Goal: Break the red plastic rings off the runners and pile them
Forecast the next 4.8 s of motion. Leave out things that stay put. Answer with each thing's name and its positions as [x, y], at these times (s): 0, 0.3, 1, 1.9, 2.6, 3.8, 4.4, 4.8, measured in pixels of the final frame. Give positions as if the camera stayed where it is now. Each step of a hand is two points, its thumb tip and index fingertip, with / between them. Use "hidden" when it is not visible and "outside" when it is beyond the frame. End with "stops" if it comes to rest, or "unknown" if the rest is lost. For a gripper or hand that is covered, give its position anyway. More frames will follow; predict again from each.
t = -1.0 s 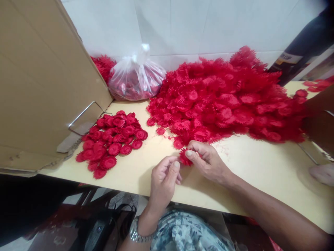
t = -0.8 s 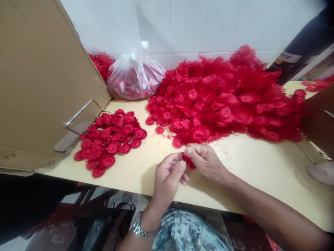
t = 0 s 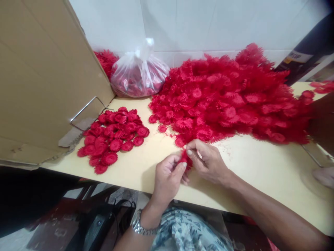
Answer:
red fringed ring stack: [185, 158] [180, 162] [175, 157] [186, 157] [175, 158] [173, 163] [177, 157] [185, 156]
left hand: [187, 162]/[186, 167] [182, 160]/[181, 161] [176, 152]/[173, 164] [185, 160]/[183, 170] [178, 154]/[179, 161] [173, 159]/[176, 162] [180, 152]/[178, 163] [185, 155]/[190, 167]
right hand: [191, 149]/[189, 155] [208, 130]/[203, 129] [195, 141]/[187, 141] [193, 150]/[196, 156] [207, 134]/[201, 131] [212, 132]/[211, 136] [199, 143]/[194, 144] [189, 155]/[188, 159]

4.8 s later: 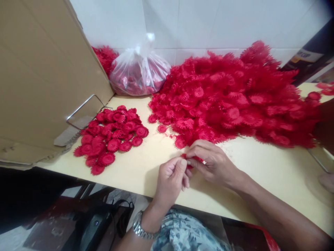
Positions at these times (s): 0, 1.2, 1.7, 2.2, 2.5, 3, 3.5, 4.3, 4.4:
red fringed ring stack: [185, 160] [186, 159] [189, 157] [186, 161] [168, 155] [185, 139] hidden hidden hidden
left hand: [186, 158]/[190, 171] [186, 160]/[190, 157] [184, 160]/[185, 153] [186, 160]/[187, 163] [173, 153]/[171, 157] [186, 141]/[187, 143] [162, 146]/[166, 146] [123, 133]/[125, 137] [125, 138]/[129, 141]
right hand: [189, 158]/[189, 162] [190, 155]/[189, 158] [192, 153]/[201, 163] [190, 166]/[193, 166] [199, 154]/[201, 158] [211, 136]/[208, 139] [192, 156]/[184, 147] [194, 153]/[186, 147] [194, 154]/[187, 148]

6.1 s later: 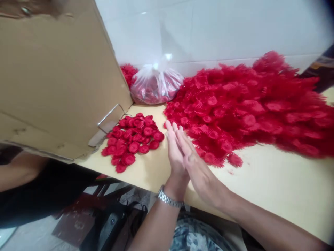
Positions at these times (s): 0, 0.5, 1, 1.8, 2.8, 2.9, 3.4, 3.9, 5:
red fringed ring stack: hidden hidden hidden [194, 156] [194, 161] stops
left hand: [173, 133]/[180, 121] [183, 130]/[190, 117] unknown
right hand: [182, 147]/[173, 127] [196, 130]/[188, 113] [190, 128]/[185, 113] [193, 157]/[192, 153] [209, 144]/[203, 144] [216, 133]/[210, 135] [192, 160]/[193, 156] [195, 155]/[193, 159] [215, 132]/[209, 134]

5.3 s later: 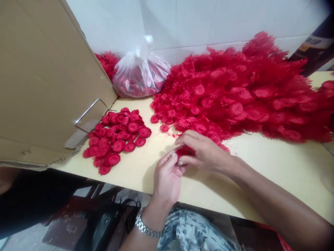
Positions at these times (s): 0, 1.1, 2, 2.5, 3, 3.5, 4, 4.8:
right hand: [181, 152]/[179, 145] [180, 152]/[179, 155] [180, 150]/[179, 153] [208, 121]/[201, 117] [181, 148]/[179, 153] [188, 140]/[185, 133] [186, 145]/[180, 149] [178, 155]/[178, 155]

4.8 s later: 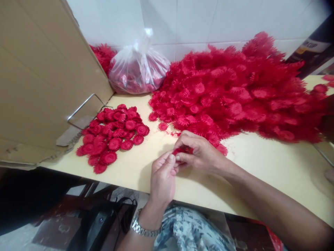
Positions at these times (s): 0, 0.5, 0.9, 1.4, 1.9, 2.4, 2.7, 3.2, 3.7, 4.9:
red fringed ring stack: [178, 154] [175, 155] [179, 155] [175, 155] [174, 156] [173, 159] [174, 166] [176, 159] [173, 159] [176, 162]
left hand: [178, 153]/[182, 152] [176, 152]/[180, 153] [180, 154]/[184, 150] [175, 153]/[176, 150] [177, 152]/[177, 156] [169, 148]/[173, 160] [166, 147]/[173, 165] [169, 145]/[179, 150] [178, 151]/[176, 161] [180, 155]/[180, 165]
right hand: [177, 154]/[177, 154] [210, 120]/[201, 113] [177, 153]/[177, 155] [178, 149]/[174, 153] [176, 150]/[183, 158] [175, 151]/[182, 157] [180, 147]/[180, 150] [196, 129]/[191, 127] [189, 138]/[183, 139] [194, 131]/[187, 129]

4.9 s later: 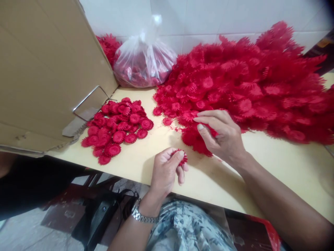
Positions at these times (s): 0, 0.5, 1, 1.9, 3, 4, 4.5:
red fringed ring stack: [181, 157] [179, 150] [177, 148] [184, 147] [178, 147] [176, 151] [176, 152]
left hand: [185, 150]/[184, 160] [179, 145]/[177, 140] [179, 146]/[177, 154] [185, 151]/[183, 155] [169, 149]/[162, 152] [184, 150]/[181, 149] [186, 153]/[184, 152]
right hand: [200, 126]/[193, 123] [178, 155]/[184, 153] [181, 150]/[182, 151] [182, 143]/[190, 153] [181, 144]/[189, 152] [183, 149]/[193, 158] [182, 149]/[190, 156]

